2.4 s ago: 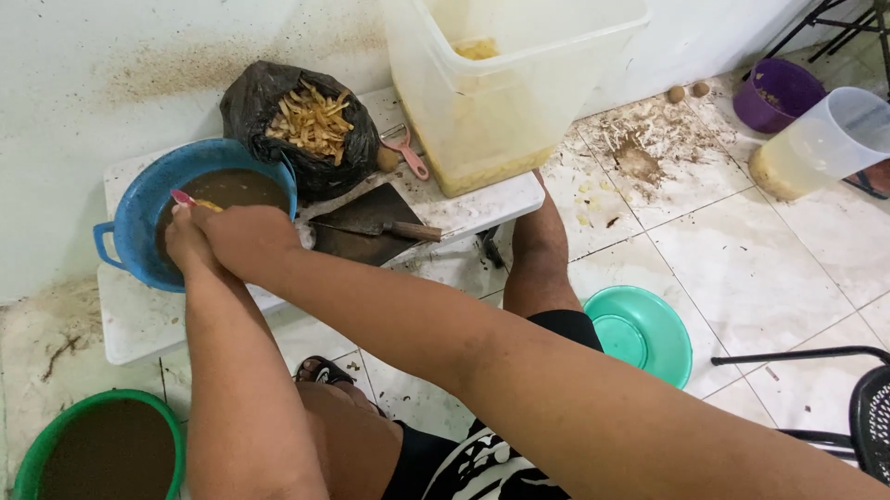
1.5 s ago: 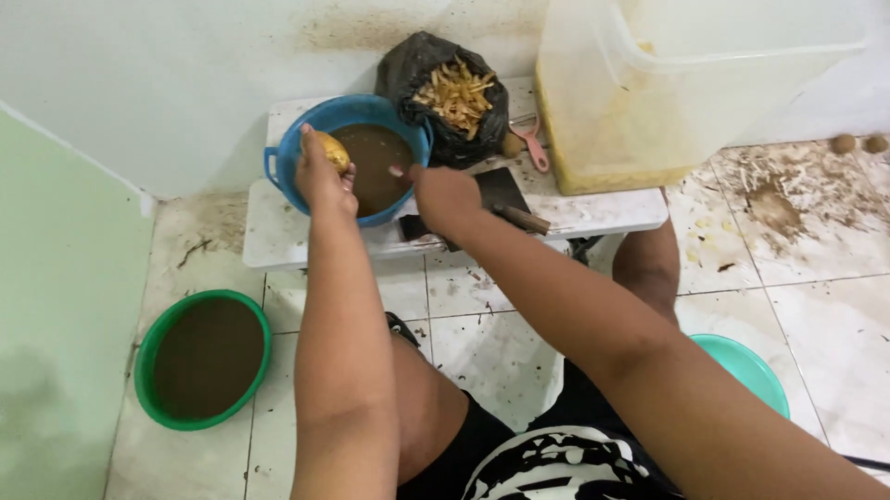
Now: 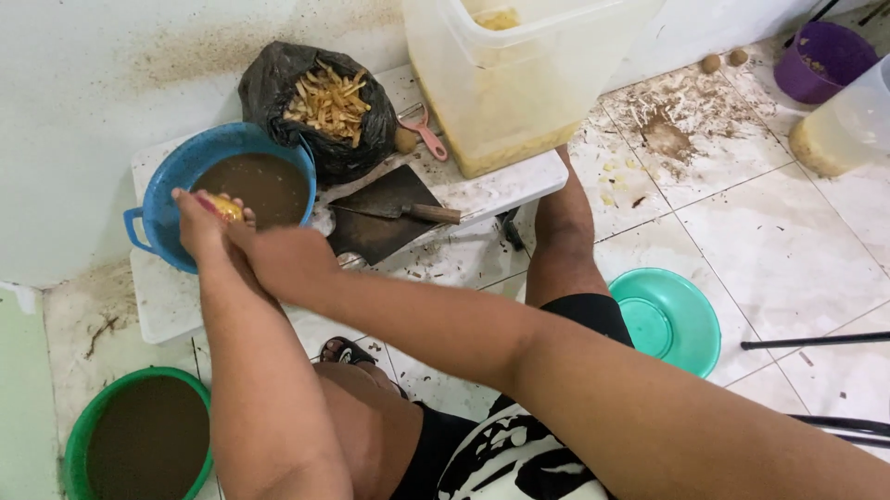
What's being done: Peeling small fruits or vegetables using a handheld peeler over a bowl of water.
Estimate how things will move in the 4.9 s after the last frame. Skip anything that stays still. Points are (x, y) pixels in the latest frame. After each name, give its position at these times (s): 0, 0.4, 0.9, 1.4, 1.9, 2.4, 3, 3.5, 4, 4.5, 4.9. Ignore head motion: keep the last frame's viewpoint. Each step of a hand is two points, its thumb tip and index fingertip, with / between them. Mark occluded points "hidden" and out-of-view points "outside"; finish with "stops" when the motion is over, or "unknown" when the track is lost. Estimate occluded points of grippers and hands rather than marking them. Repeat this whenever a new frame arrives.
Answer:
yellow potato: (224, 210) (223, 195) (227, 207) (222, 211) (218, 208) (224, 206) (190, 206) (216, 210) (201, 217) stops
pink toothbrush: (222, 218) (204, 194) (240, 217) (242, 224) (228, 232) (244, 243) (264, 211) (208, 216) (233, 238) (233, 227) (216, 222)
left hand: (179, 189)/(210, 190) (175, 181)/(224, 182) (189, 176)/(215, 191) (188, 182)/(222, 197) (170, 187)/(201, 189) (181, 191)/(215, 189) (142, 191)/(177, 195) (167, 191)/(203, 192) (169, 201)/(195, 205) (165, 196)/(198, 206) (160, 191)/(196, 198)
right hand: (246, 246)/(249, 259) (229, 216)/(232, 230) (263, 249)/(274, 269) (269, 263)/(279, 280) (255, 271)/(254, 260) (274, 262)/(271, 264) (278, 217)/(277, 219) (235, 254)/(248, 265) (255, 266)/(259, 265) (246, 259)/(241, 250) (235, 256)/(246, 271)

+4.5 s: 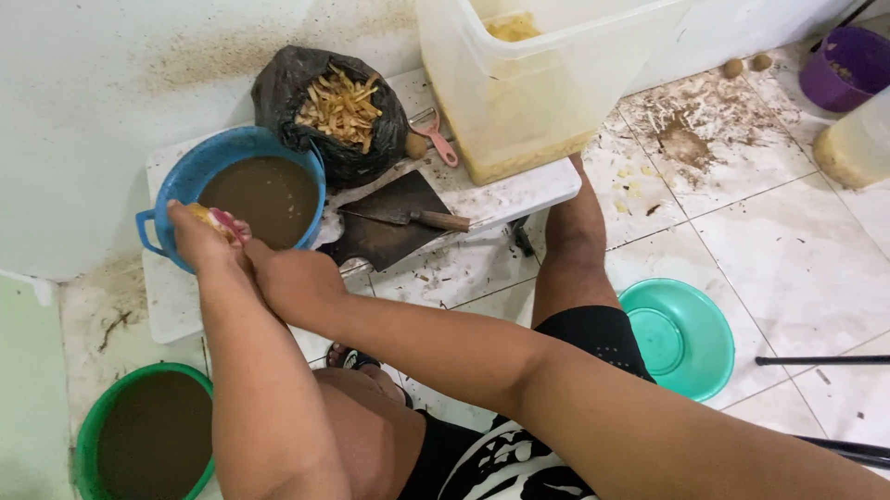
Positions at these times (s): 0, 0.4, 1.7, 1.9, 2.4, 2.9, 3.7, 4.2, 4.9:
yellow potato: (209, 219) (209, 218) (228, 209) (229, 215) (230, 216) (227, 209) (220, 215) (226, 213) (217, 206)
pink toothbrush: (242, 236) (226, 232) (223, 206) (234, 223) (228, 222) (221, 210) (221, 224) (224, 222) (211, 215)
left hand: (179, 201)/(212, 210) (174, 196)/(210, 203) (187, 199)/(222, 201) (192, 203)/(231, 206) (197, 208)/(232, 210) (193, 205)/(224, 202) (192, 203)/(224, 207) (188, 201)/(231, 207) (192, 195)/(220, 196)
right hand: (254, 268)/(250, 259) (243, 266)/(253, 280) (234, 248)/(248, 268) (251, 265)/(251, 257) (250, 267)/(253, 257) (248, 244)/(236, 242) (248, 268)/(248, 253) (249, 261)/(248, 244) (245, 253)/(255, 264)

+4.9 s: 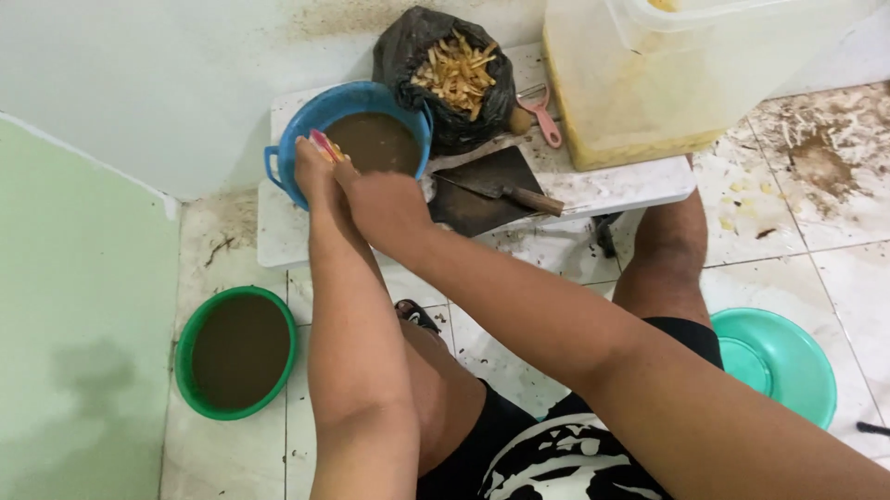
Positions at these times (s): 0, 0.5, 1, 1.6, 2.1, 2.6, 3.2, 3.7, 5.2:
yellow potato: (328, 150) (299, 157) (322, 160) (327, 163) (321, 170) (313, 153) (335, 150) (336, 144) (337, 155)
pink toothbrush: (332, 153) (379, 179) (331, 167) (327, 163) (335, 177) (339, 174) (340, 159) (335, 149) (347, 183)
left hand: (311, 136)/(332, 142) (264, 138)/(286, 149) (291, 132)/(312, 145) (295, 140)/(325, 147) (296, 143)/(315, 153) (284, 132)/(302, 145) (308, 137)/(324, 131) (316, 136)/(324, 129) (318, 124)/(330, 151)
right hand: (355, 193)/(360, 205) (391, 192)/(400, 210) (353, 186)/(357, 195) (357, 205)/(353, 205) (357, 205)/(358, 213) (359, 209)/(362, 213) (365, 190)/(356, 181) (355, 182)/(347, 174) (360, 208)/(354, 210)

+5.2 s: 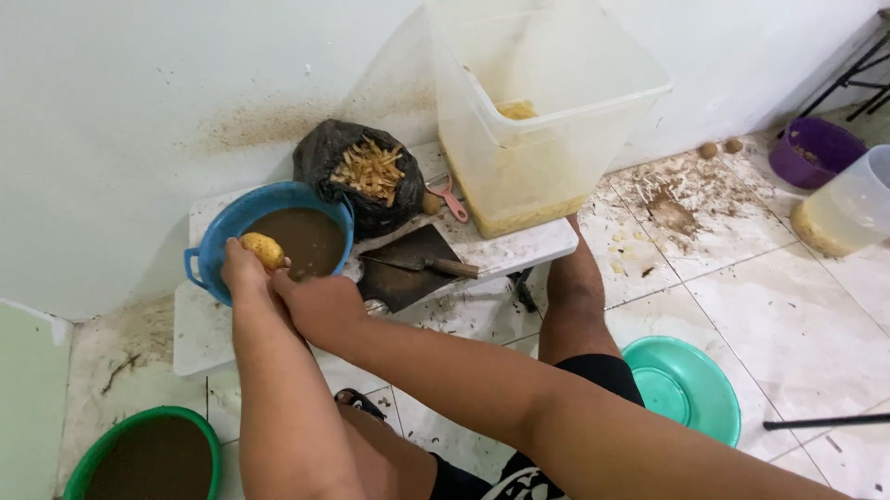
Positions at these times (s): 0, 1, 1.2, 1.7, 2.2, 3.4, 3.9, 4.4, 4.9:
pink toothbrush: (275, 274) (257, 245) (271, 268) (267, 256) (270, 244) (338, 235) (304, 234) (303, 249) (296, 240)
left hand: (242, 223)/(255, 247) (217, 229)/(232, 237) (219, 230)/(227, 243) (230, 230)/(250, 236) (239, 232)/(262, 235) (233, 216)/(233, 228) (236, 223)/(247, 229) (252, 233)/(265, 235) (248, 234)/(266, 233)
right hand: (291, 295)/(284, 298) (278, 283)/(265, 266) (298, 301)/(285, 284) (285, 283)/(283, 285) (286, 265)/(280, 260) (354, 249)/(358, 254) (327, 232)/(313, 230) (323, 261)/(309, 257) (315, 250)/(304, 251)

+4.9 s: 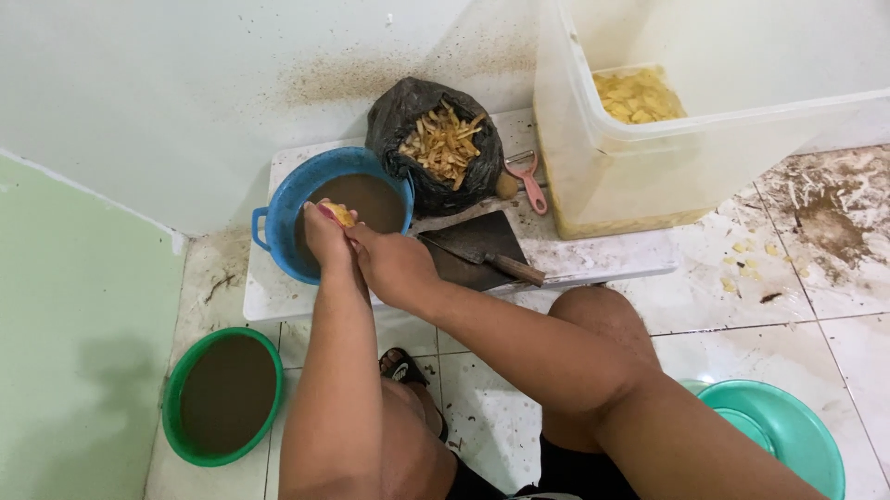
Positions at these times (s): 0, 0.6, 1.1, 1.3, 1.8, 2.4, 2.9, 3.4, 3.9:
yellow potato: (338, 215) (349, 210) (352, 214) (347, 214) (348, 212) (311, 213) (293, 224) (346, 212) (327, 216)
pink toothbrush: (342, 228) (352, 210) (350, 214) (344, 216) (347, 214) (377, 235) (351, 237) (357, 217) (346, 228)
left hand: (310, 201)/(330, 199) (323, 194)/(338, 201) (324, 192)/(338, 201) (318, 196)/(335, 202) (327, 193)/(340, 203) (310, 194)/(295, 202) (288, 205)/(281, 215) (328, 189)/(329, 194) (299, 199)/(311, 207)
right hand: (359, 243)/(350, 239) (370, 228)/(361, 227) (367, 233)/(361, 232) (361, 233)/(357, 238) (364, 232)/(361, 240) (389, 235)/(387, 238) (368, 240)/(363, 239) (373, 224)/(363, 217) (361, 245)/(349, 242)

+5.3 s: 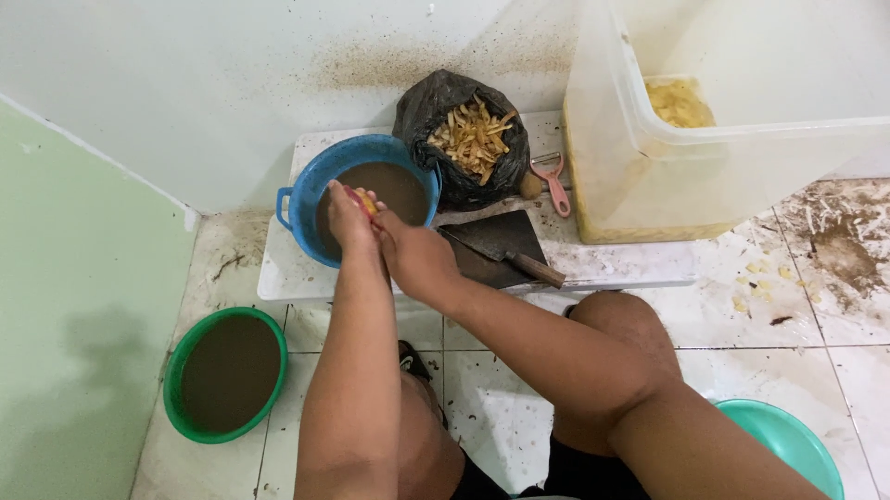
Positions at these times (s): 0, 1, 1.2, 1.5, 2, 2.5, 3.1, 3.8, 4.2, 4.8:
yellow potato: (364, 204) (345, 196) (362, 196) (350, 199) (351, 199) (337, 197) (340, 198) (335, 197) (362, 198) (325, 199)
pink toothbrush: (367, 212) (371, 224) (377, 197) (377, 215) (378, 213) (369, 226) (371, 224) (366, 228) (368, 210) (382, 212)
left hand: (334, 182)/(350, 189) (323, 184)/(341, 182) (342, 178)/(356, 182) (329, 183)/(345, 186) (326, 184)/(347, 186) (308, 186)/(335, 182) (314, 184)/(336, 182) (311, 183)/(325, 189) (334, 181)/(352, 183) (293, 173)/(303, 187)
right hand: (382, 234)/(373, 222) (385, 251)/(386, 250) (394, 221)/(389, 223) (388, 237)/(391, 238) (391, 235)/(390, 237) (384, 247)/(377, 242) (383, 249)/(378, 247) (382, 257)/(379, 255) (381, 238)/(374, 229) (400, 228)/(392, 224)

